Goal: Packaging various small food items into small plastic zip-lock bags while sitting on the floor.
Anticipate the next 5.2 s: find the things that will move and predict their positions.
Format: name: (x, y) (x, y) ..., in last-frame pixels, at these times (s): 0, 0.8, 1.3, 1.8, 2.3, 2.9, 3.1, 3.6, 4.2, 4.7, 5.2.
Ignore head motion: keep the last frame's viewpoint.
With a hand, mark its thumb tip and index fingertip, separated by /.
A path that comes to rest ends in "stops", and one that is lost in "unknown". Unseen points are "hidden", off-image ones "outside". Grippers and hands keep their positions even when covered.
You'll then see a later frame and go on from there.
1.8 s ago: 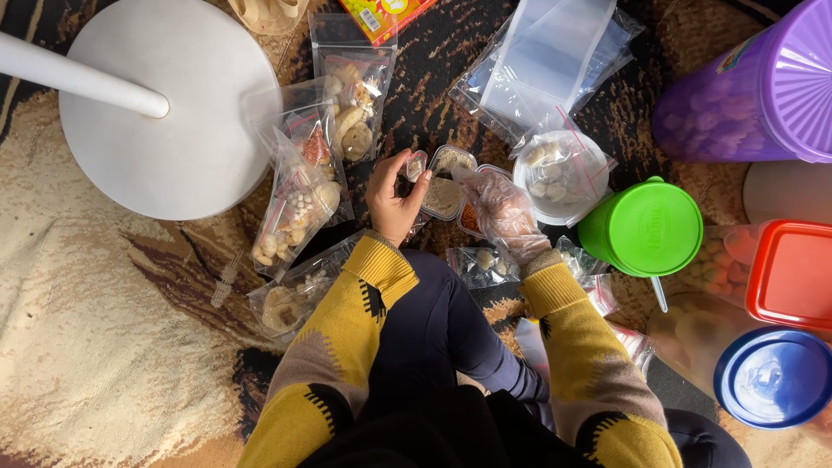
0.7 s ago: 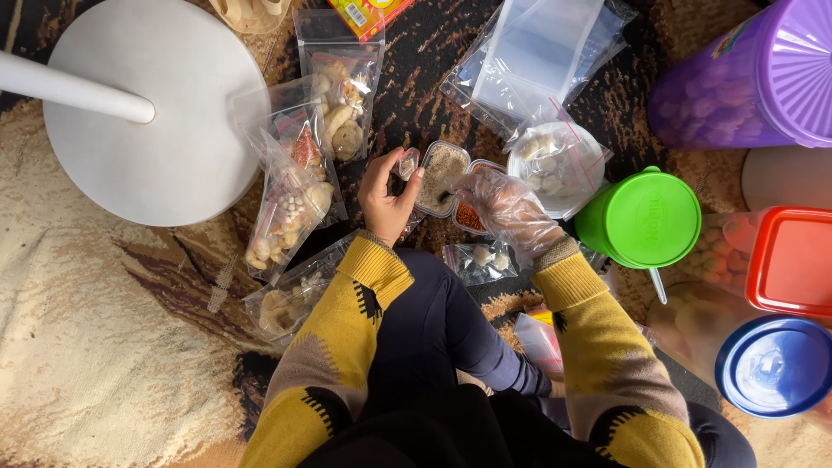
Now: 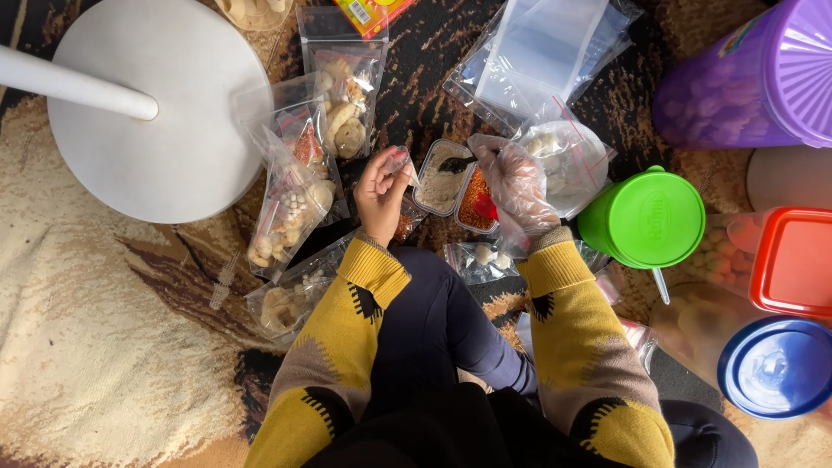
small zip bag of beige powder: (400, 166) (419, 173) (425, 175) (426, 176) (426, 176) (400, 163) (406, 175) (467, 241) (628, 411) outside outside
small black spoon: (458, 164) (466, 164) (464, 155) (449, 163) (449, 159) (461, 174) (449, 179) (447, 169) stops
left hand: (413, 170)/(398, 148) (429, 179)/(419, 151) (437, 180)/(428, 151) (438, 180)/(429, 152) (438, 180)/(429, 151) (414, 172)/(395, 144) (400, 177)/(392, 146) (473, 240)/(452, 203) (584, 355)/(595, 326) (606, 436)/(610, 422) (603, 446)/(609, 416)
right hand: (477, 148)/(474, 148) (498, 136)/(489, 145) (502, 136)/(495, 146) (472, 144)/(467, 153) (473, 141)/(467, 149) (487, 143)/(480, 146) (472, 159)/(481, 137) (459, 265)/(478, 230) outside outside outside

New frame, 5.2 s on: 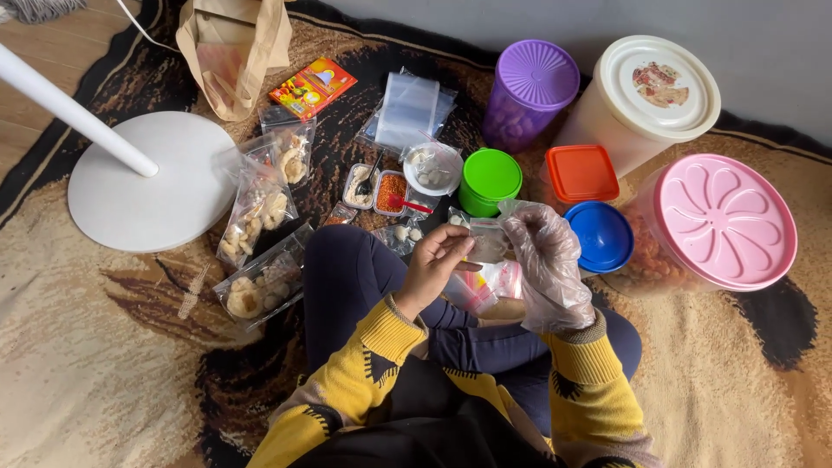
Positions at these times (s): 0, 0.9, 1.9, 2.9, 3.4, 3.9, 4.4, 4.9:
small zip bag of beige powder: (487, 241) (471, 229) (450, 250) (458, 282) (465, 283) (480, 273) (480, 280) (488, 281)
left hand: (473, 243)/(474, 230) (457, 227)/(460, 218) (450, 256)/(450, 251) (444, 288)/(446, 287) (463, 285)/(466, 283) (474, 272)/(477, 277) (471, 267)/(475, 272) (405, 257)/(398, 234)
right hand: (505, 217)/(506, 225) (471, 218)/(475, 226) (451, 252)/(452, 252) (472, 299)/(474, 283) (460, 286)/(463, 281) (476, 272)/(480, 275) (482, 272)/(485, 275) (500, 270)/(506, 276)

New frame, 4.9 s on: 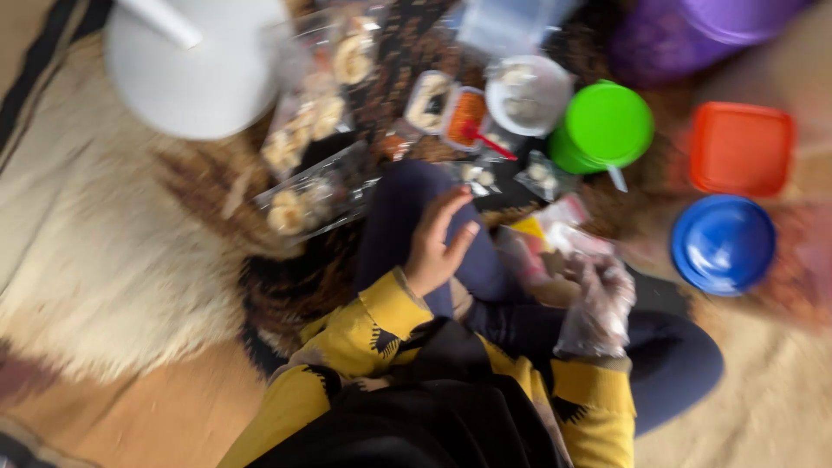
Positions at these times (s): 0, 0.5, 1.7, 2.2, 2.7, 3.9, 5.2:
small zip bag of beige powder: (556, 264) (525, 236) (522, 227) (463, 274) (401, 206) hidden hidden
clear stand-up pouch of snacks: (316, 195) (331, 197) (323, 221) (386, 229) (393, 201) (359, 210) (328, 196)
left hand: (468, 223)/(467, 195) (307, 225)/(279, 181) (343, 240)/(271, 190) (409, 253)/(349, 205) (430, 232)/(401, 166) (381, 239)/(344, 180) (543, 252)/(556, 222)
right hand: (576, 255)/(580, 265) (546, 229)/(561, 233) (540, 233)/(555, 236) (511, 277)/(542, 266) (404, 209)/(402, 191) (461, 229)/(458, 197) (585, 245)/(586, 240)

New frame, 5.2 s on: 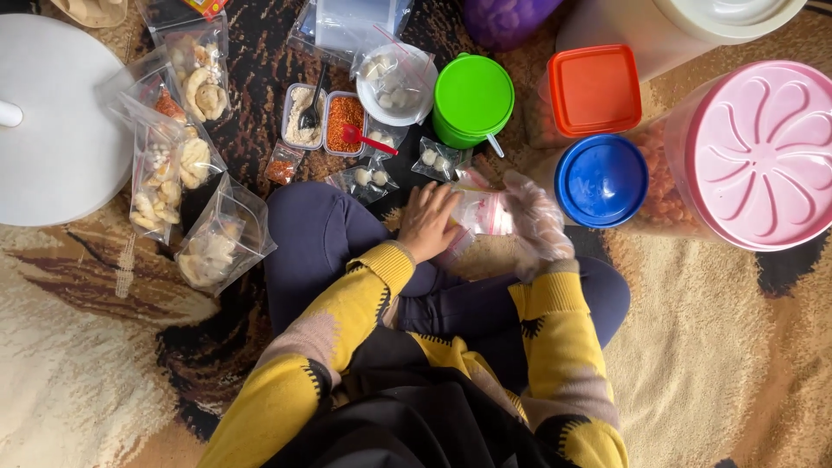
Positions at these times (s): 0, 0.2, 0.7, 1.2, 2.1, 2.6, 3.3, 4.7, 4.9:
pack of small red-striped zip bags: (484, 213) (502, 211) (491, 215) (494, 217) (491, 212) (488, 213) (490, 216) (465, 212) (463, 218)
left hand: (459, 228)/(461, 197) (488, 230)/(495, 200) (478, 202)/(478, 201) (480, 201)/(481, 200) (472, 196)/(470, 195) (472, 197)/(470, 196) (474, 200)/(472, 198) (397, 218)/(395, 205) (413, 216)/(414, 214)
right hand: (495, 210)/(495, 205) (505, 224)/(503, 216) (512, 217)/(509, 208) (500, 219)/(503, 216) (518, 211)/(518, 207) (504, 213)/(510, 206) (510, 211)/(511, 210) (488, 200)/(495, 191) (485, 202)/(507, 198)

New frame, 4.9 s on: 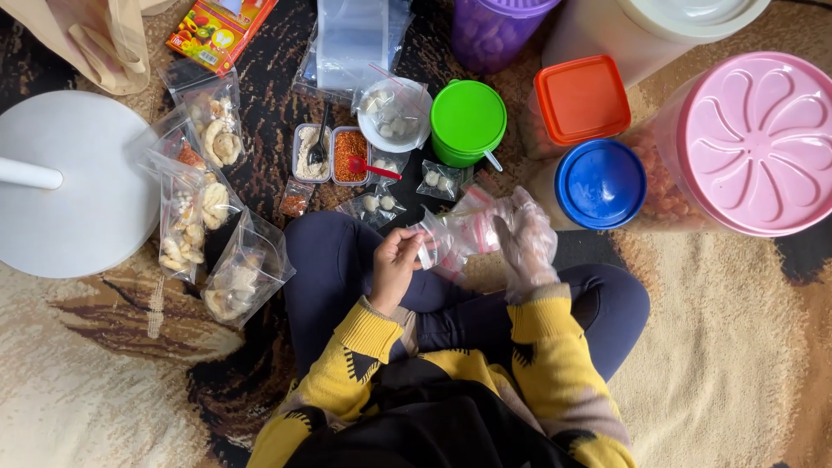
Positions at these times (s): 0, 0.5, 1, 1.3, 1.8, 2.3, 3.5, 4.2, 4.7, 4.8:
small empty zip bag: (430, 242) (457, 264) (460, 270) (460, 272) (460, 271) (461, 273) (459, 265) (458, 273) stops
left hand: (422, 235)/(423, 233) (461, 260)/(453, 262) (462, 261)/(453, 260) (463, 261)/(453, 263) (460, 263)/(457, 262) (460, 260)/(459, 259) (455, 259)/(456, 253) (455, 265)/(457, 262) (459, 268)/(459, 266) (461, 269)/(460, 267)
right hand: (491, 215)/(512, 209) (453, 266)/(463, 262) (445, 269)/(450, 264) (450, 265)/(452, 268) (453, 265)/(452, 272) (446, 268)/(451, 266) (447, 269)/(455, 253) (445, 262)/(447, 266) (451, 262)/(453, 269) (455, 261)/(457, 267)

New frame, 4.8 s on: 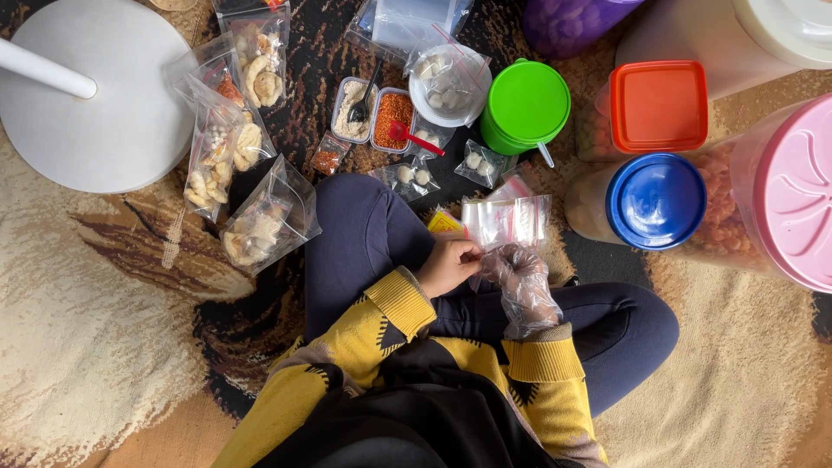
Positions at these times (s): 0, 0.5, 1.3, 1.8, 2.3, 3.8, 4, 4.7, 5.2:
small empty zip bag: (484, 269) (489, 277) (484, 271) (489, 274) (485, 277) (488, 261) (492, 259) (575, 291) (606, 288)
left hand: (486, 261)/(484, 258) (489, 267)/(488, 261) (481, 259)/(481, 257) (488, 267)/(486, 262) (488, 264)/(488, 260) (479, 254)/(476, 250) (480, 260)/(479, 252) (573, 301)/(595, 274) (607, 309)/(624, 268)
right hand: (484, 252)/(485, 259) (485, 251)/(485, 258) (483, 255)/(486, 258) (484, 251)/(483, 254) (486, 253)/(486, 260) (495, 256)/(498, 252) (481, 257)/(488, 244) (593, 295)/(593, 288) (640, 289)/(645, 272)

